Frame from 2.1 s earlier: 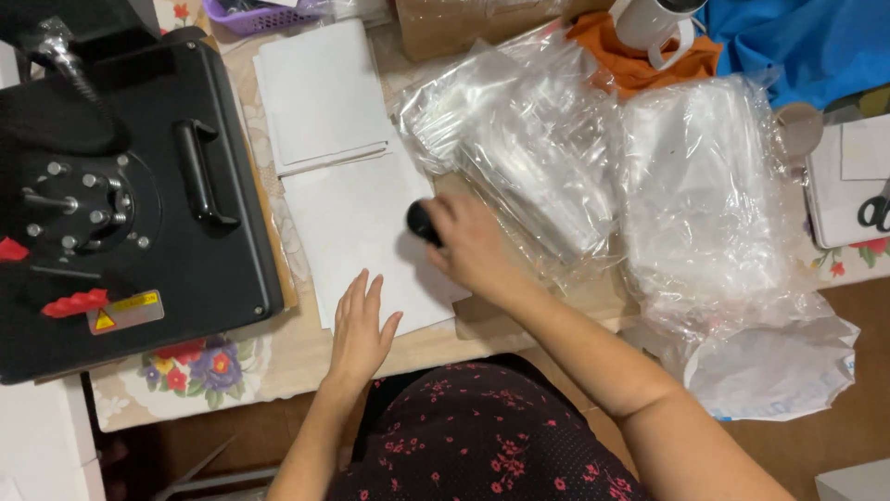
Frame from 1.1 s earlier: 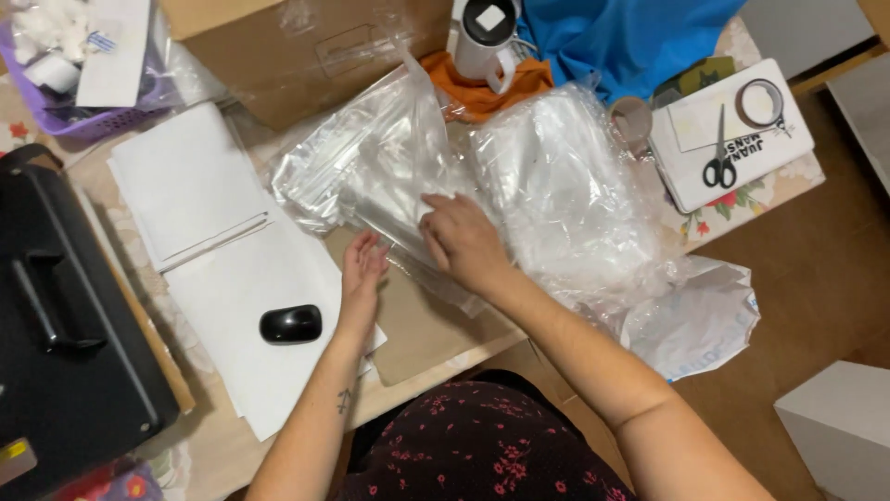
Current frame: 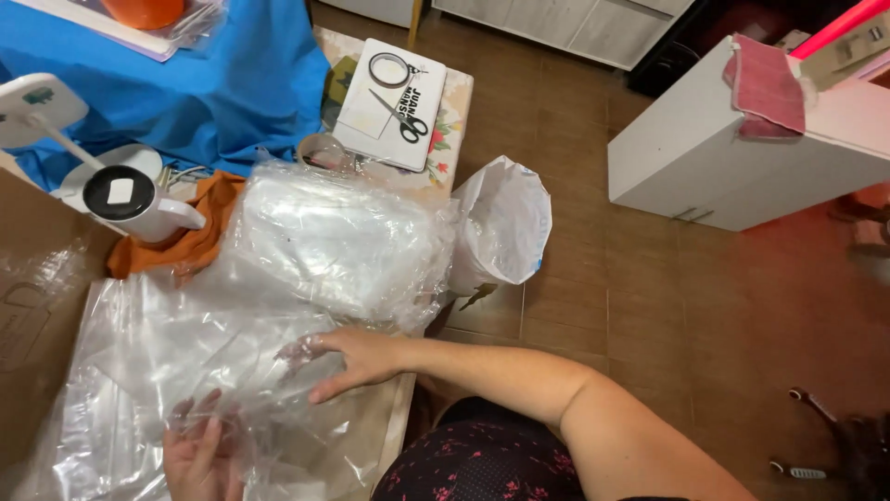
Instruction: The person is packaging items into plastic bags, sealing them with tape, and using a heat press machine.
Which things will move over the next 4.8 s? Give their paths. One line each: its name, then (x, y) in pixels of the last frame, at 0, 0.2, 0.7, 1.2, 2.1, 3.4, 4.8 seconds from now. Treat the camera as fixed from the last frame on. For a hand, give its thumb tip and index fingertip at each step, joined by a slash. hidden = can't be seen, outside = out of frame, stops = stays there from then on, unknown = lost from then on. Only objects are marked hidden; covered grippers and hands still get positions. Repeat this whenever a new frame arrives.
empty clear plastic bag: (257, 397) (245, 406) (234, 408) (228, 411) (248, 355) (202, 387) outside
narrow pack of clear bags: (104, 397) (104, 397) (104, 397) (121, 371) (156, 348) (97, 412) outside
left hand: (218, 420)/(194, 398) (205, 442)/(180, 418) (225, 449)/(222, 443) (112, 445)/(77, 450) (134, 402)/(115, 391) (121, 468)/(101, 455) outside/(44, 494)
right hand: (314, 398)/(283, 352) (281, 400)/(260, 374) (274, 371)/(276, 367) (264, 372)/(268, 364) (303, 317)/(303, 310) (273, 325)/(272, 326) (154, 393)/(163, 398)

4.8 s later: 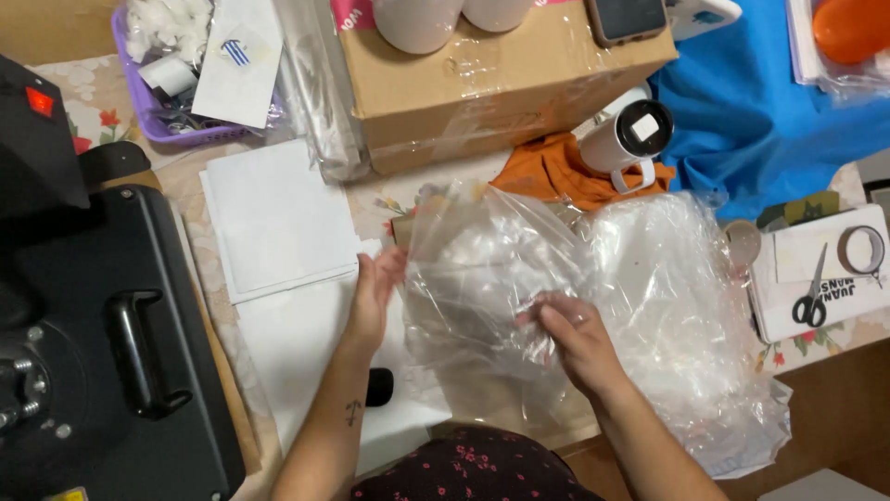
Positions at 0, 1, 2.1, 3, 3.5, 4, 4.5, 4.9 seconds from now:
square pack of clear bags: (487, 285) (487, 285) (539, 347) (430, 229) (485, 337) (486, 376) (509, 359) (496, 316)
empty clear plastic bag: (487, 285) (531, 345) outside stops
left hand: (356, 250)/(402, 246) (482, 370)/(471, 319) (560, 409)/(504, 414) (483, 400)/(457, 379) (467, 409)/(465, 359) (445, 472)/(496, 404) (447, 424)/(478, 373) (457, 420)/(446, 349)
right hand: (539, 302)/(524, 301) (626, 377)/(656, 369) outside unknown

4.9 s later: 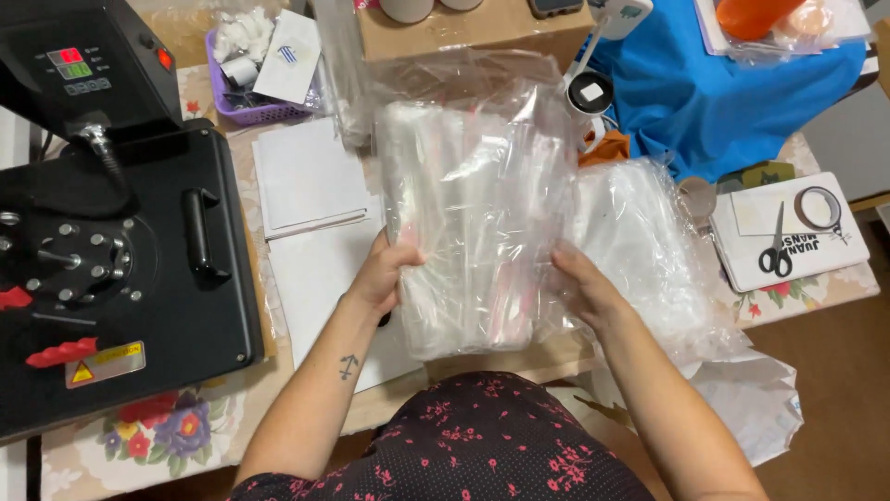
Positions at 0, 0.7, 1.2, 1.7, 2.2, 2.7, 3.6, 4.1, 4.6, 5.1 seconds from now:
square pack of clear bags: (473, 230) (474, 254) (489, 245) (513, 223) (486, 227) (519, 238) (520, 255) (538, 265) (530, 219) (484, 302)
left hand: (427, 264)/(423, 220) (436, 286)/(421, 227) (460, 287)/(446, 257) (478, 276)/(468, 244) (449, 270)/(437, 242) (441, 229)/(438, 219) (385, 249)/(356, 251) (375, 231)/(375, 237) (394, 241)/(370, 233) (402, 385)/(396, 385)
right hand: (540, 243)/(542, 229) (504, 274)/(504, 250) (529, 268)/(533, 247) (546, 269)/(545, 229) (537, 285)/(554, 255) (625, 235)/(628, 226) (685, 234)/(675, 219) (773, 174)/(764, 188) (710, 201)/(702, 203) (589, 378)/(583, 377)

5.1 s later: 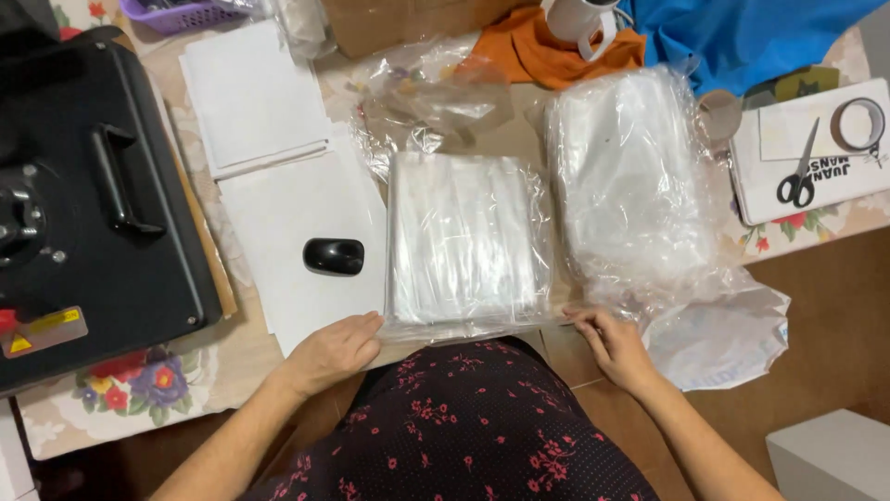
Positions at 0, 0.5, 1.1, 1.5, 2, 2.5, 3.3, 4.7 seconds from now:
square pack of clear bags: (466, 244) (461, 249) (467, 250) (465, 242) (464, 229) (462, 227) stops
tan packing tape roll: (718, 116) (718, 116) (718, 116) (718, 116) (718, 116) (718, 116) (718, 116) (555, 228)
left hand: (377, 337)/(370, 337) (395, 356)/(401, 340) (377, 294)/(387, 298) (372, 280)/(382, 286) (378, 260)/(377, 271) (501, 298)/(502, 255) (473, 273)/(471, 226) (552, 209)/(561, 140)
right hand: (579, 322)/(573, 321) (541, 361)/(540, 335) (558, 288)/(548, 287) (549, 299)/(537, 298) (534, 263)/(533, 279) (527, 261)/(530, 275) (472, 258)/(496, 221) (599, 205)/(592, 217)

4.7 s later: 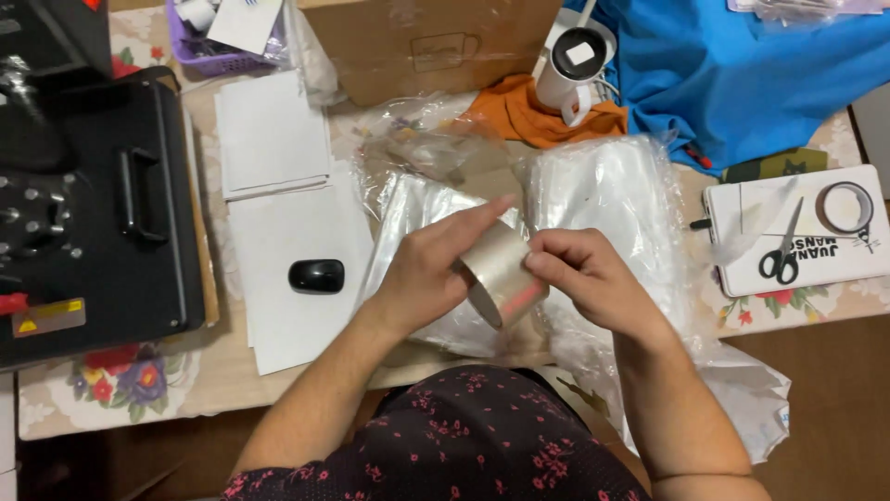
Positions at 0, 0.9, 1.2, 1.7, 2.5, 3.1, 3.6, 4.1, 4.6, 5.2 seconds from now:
tan packing tape roll: (502, 274) (409, 307) (413, 336) (466, 298) (510, 340) (478, 295) (441, 298) (441, 289) (436, 283) (441, 257)
black-handled scissors: (784, 250) (784, 250) (784, 250) (784, 250) (798, 243) (589, 139) (519, 134) (532, 175) (513, 179) (502, 166)
left hand: (487, 254)/(492, 194) (317, 295)/(338, 278) (341, 328)/(345, 322) (440, 283)/(445, 286) (482, 318)/(479, 324) (463, 290)/(464, 292) (431, 290)/(430, 293) (432, 281)/(430, 285) (434, 274)/(434, 276) (467, 179)/(480, 159)
right hand: (524, 255)/(522, 266) (417, 342)/(449, 262) (431, 346)/(427, 275) (724, 263)/(741, 255) (767, 253)/(792, 256) (553, 135)/(585, 130) (485, 143)/(514, 132) (511, 182)/(527, 175) (513, 195)/(515, 176) (488, 179)/(487, 151)

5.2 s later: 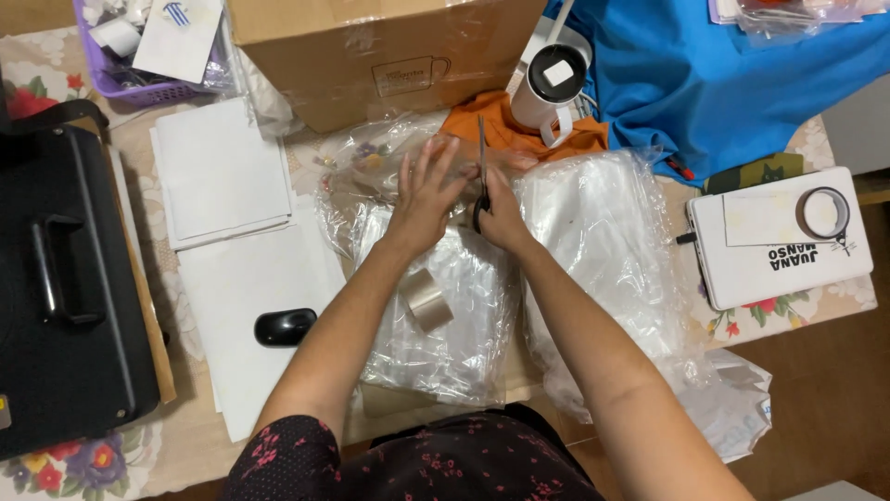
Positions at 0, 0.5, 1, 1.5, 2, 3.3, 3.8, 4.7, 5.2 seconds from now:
empty clear plastic bag: (389, 160) (384, 157) (361, 160) stops
tan packing tape roll: (426, 301) (426, 301) (426, 301) (426, 301) (434, 309) (426, 319) (420, 367) (426, 369) (423, 457)
black-handled scissors: (483, 188) (579, 104) (517, 141) (472, 127) (480, 307) (470, 338) (452, 380) (456, 381) (453, 440)
white mug with black lid: (548, 88) (545, 81) (463, 102) (416, 92) (408, 117) stops
left hand: (447, 207)/(460, 186) (444, 189)/(427, 146) (425, 174)/(406, 127) (422, 221)/(408, 197) (441, 324)/(435, 289) (408, 326)/(415, 268) (416, 334)/(418, 312) (420, 317)/(422, 320) (421, 372)/(418, 382)
right hand: (469, 204)/(466, 174) (550, 106)/(566, 104) (494, 130)/(504, 128) (444, 132)/(458, 120) (450, 318)/(465, 298) (446, 359)/(447, 311) (430, 401)/(437, 376) (428, 400)/(437, 372) (415, 462)/(440, 432)

